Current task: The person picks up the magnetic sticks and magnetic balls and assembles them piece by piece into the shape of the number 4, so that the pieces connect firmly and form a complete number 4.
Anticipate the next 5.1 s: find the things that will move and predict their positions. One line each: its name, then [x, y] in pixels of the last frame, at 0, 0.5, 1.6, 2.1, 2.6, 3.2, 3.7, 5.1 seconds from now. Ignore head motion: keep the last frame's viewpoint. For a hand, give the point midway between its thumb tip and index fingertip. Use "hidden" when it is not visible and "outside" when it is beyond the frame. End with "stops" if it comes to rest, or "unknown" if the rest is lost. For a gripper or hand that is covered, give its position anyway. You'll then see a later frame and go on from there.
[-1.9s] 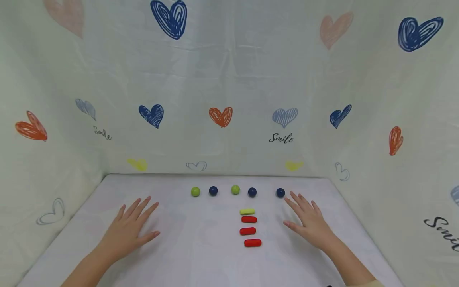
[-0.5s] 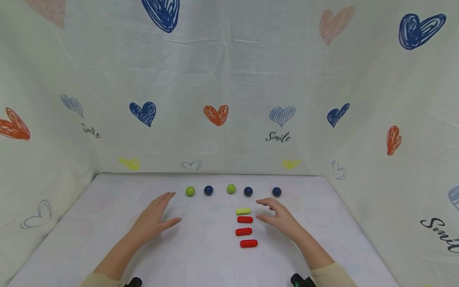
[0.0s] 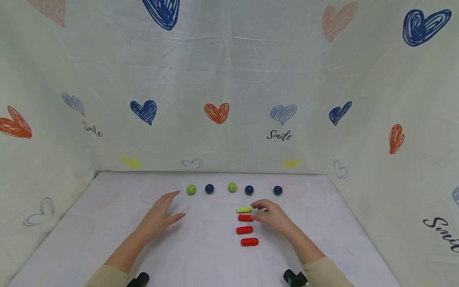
red magnetic stick: [246, 218] [245, 218] [243, 213] [229, 208] [219, 207] [210, 208] [204, 212] [205, 214]
left hand: [177, 205] [178, 203] [179, 202] [180, 196] [183, 191] stops
right hand: [249, 213] [245, 219] [241, 217] [228, 213] [217, 213] [208, 212] [202, 216] [203, 220]

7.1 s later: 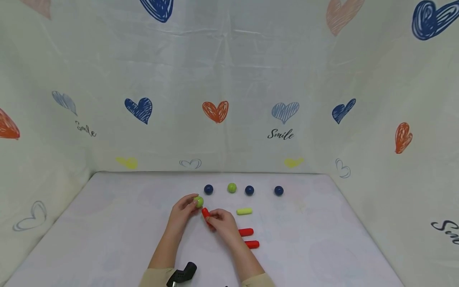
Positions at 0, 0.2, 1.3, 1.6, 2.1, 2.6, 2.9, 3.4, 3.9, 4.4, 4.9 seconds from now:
left hand: [194, 200] [195, 200] [194, 201] [194, 201] [191, 200] [191, 201] [194, 203] [196, 206] stops

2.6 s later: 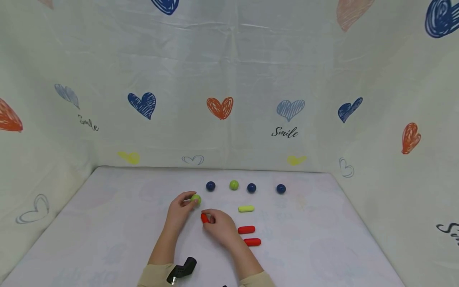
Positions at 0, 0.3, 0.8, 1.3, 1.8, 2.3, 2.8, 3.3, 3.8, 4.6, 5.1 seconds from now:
green magnetic ball: [196, 199] [199, 201] [201, 204] stops
left hand: [193, 198] [196, 200] [198, 203] [200, 205] stops
right hand: [200, 221] [200, 221] [202, 219] [202, 221] [201, 221] [201, 222] [201, 221] [202, 221] [202, 222] [210, 198] [209, 188]

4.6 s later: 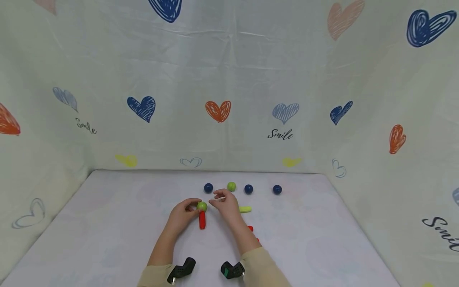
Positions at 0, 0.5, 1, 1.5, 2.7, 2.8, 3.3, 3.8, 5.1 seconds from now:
dark blue magnetic ball: [208, 188] [208, 188] [208, 188] [208, 188] [213, 194] [213, 195] [213, 201] [213, 214] [207, 230]
right hand: [208, 199] [207, 190] [206, 190] [205, 189] [209, 194] [209, 195] [209, 202] [208, 216] [202, 231]

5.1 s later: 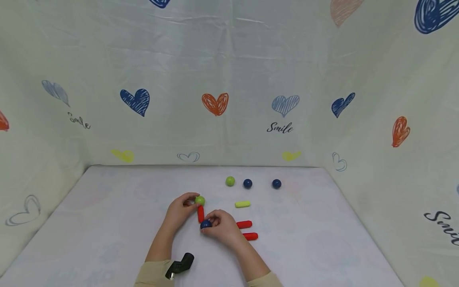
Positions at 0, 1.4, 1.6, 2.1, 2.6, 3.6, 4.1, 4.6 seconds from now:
red magnetic stick: [201, 214] [202, 212] [202, 212] [204, 209] [206, 205] stops
green magnetic ball: [200, 201] [200, 200] [200, 200] [204, 197] [206, 194] stops
right hand: [200, 227] [200, 228] [200, 228] [200, 224] [202, 220] [206, 216] [226, 203] [237, 202]

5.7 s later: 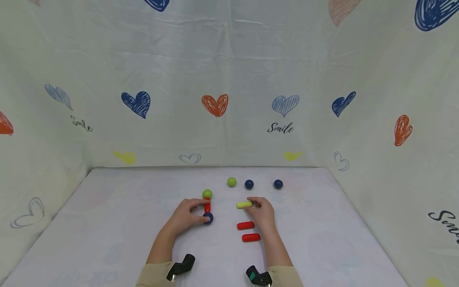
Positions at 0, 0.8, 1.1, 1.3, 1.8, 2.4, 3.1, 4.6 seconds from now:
yellow-green magnetic stick: [245, 205] [243, 205] [243, 204] [241, 203] [230, 207] [222, 212] [221, 216] [216, 217]
right hand: [244, 205] [245, 208] [244, 207] [242, 204] [231, 209] [223, 214] [222, 218] [217, 219]

